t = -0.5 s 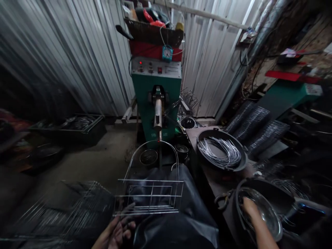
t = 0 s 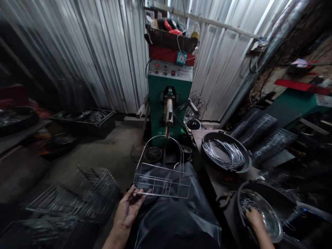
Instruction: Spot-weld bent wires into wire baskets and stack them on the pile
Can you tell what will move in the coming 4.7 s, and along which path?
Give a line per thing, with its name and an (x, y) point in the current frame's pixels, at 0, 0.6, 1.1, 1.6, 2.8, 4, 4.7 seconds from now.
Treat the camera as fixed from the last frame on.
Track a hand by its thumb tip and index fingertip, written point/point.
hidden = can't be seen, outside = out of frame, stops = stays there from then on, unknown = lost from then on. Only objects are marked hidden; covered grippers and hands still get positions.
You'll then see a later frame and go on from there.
wire basket with arched handle: (162, 182) (151, 190) (157, 174) (156, 166) (157, 162) (156, 152) (156, 154)
left hand: (136, 186)/(135, 189) (120, 198)/(119, 199) (153, 179)/(145, 177) (152, 171)/(144, 171) (154, 163)/(148, 165) (153, 152)/(148, 153) (153, 151)/(147, 152)
right hand: (245, 208)/(244, 212) (252, 214)/(249, 216) (180, 148)/(180, 152) (175, 143)/(174, 148) (173, 144)/(172, 149) (171, 137)/(171, 141) (174, 137)/(172, 136)

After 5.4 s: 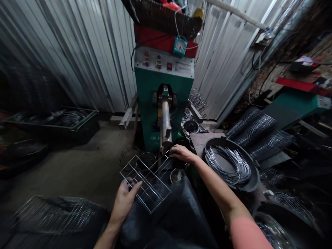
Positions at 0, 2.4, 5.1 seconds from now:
wire basket with arched handle: (147, 182) (152, 217) (144, 221)
left hand: (141, 180)/(134, 180) (126, 227)/(137, 226) unknown
right hand: (170, 156)/(169, 156) (183, 242)/(182, 239) (168, 185)/(170, 191)

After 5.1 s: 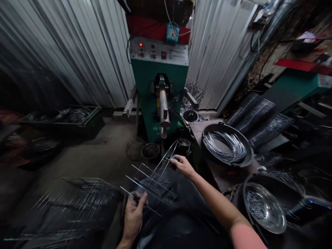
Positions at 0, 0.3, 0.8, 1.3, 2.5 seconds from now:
wire basket with arched handle: (151, 185) (149, 186) (153, 192) (155, 183) (155, 165)
right hand: (169, 159)/(171, 165) (167, 157)/(169, 163) (166, 158)/(168, 164) (169, 151)/(169, 156) (170, 153)/(167, 157)

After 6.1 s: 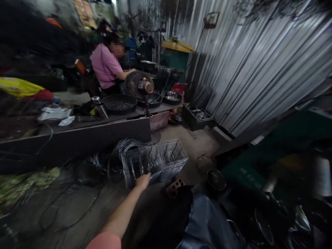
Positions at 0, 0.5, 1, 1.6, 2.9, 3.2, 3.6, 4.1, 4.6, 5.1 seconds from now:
rectangular wire basket: hidden hidden (180, 167) (267, 222) hidden hidden hidden hidden (249, 204) (250, 202)
bent U-shaped wires: hidden hidden hidden hidden hidden hidden outside outside outside (287, 230)
left hand: (151, 179)/(152, 178) (151, 171)/(150, 170) (184, 169)/(190, 164) (249, 206)/(243, 192) unknown

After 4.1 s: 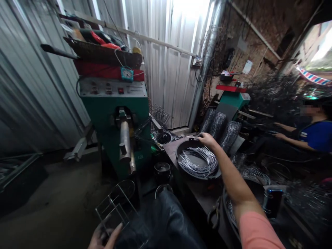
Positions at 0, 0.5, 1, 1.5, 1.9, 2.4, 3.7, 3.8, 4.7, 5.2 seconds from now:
rectangular wire basket: hidden (110, 207) (115, 200) (122, 194) (122, 190) (123, 190) (122, 187) (119, 186) (122, 189) (123, 188)
bent U-shaped wires: (193, 140) (156, 173) (144, 176) (146, 175) (146, 173) (146, 172) (143, 170) (145, 167) (144, 172) (142, 171)
right hand: (197, 139)/(196, 140) (167, 167)/(168, 166) (153, 169)/(154, 170) (152, 167)/(152, 168) (153, 165)/(153, 166) (153, 164)/(152, 165) (149, 171)/(147, 171) (157, 168)/(155, 168) (149, 172)/(148, 172) (145, 171)/(146, 172)

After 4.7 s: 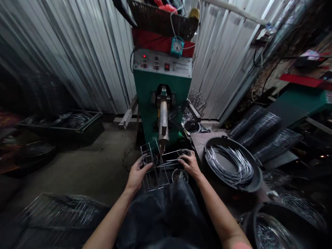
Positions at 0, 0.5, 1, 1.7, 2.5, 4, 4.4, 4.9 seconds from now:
rectangular wire basket: (155, 166) (155, 165) (156, 161) (156, 160) (158, 161) (160, 217) (155, 190) (154, 180)
bent U-shaped wires: (174, 156) (172, 155) (170, 153) (171, 150) (172, 149) (181, 171) (184, 165) (173, 162)
left hand: (153, 163)/(149, 153) (152, 162)/(148, 153) (153, 158)/(149, 151) (152, 154)/(149, 148) (153, 153)/(150, 147) (137, 197)/(146, 201) (149, 198)/(144, 187) (154, 176)/(149, 175)
right hand: (178, 159)/(177, 158) (175, 157)/(175, 157) (172, 155)/(172, 155) (171, 151)/(171, 151) (171, 150)/(172, 151) (186, 231)/(181, 230) (172, 200)/(169, 204) (175, 161)/(174, 155)

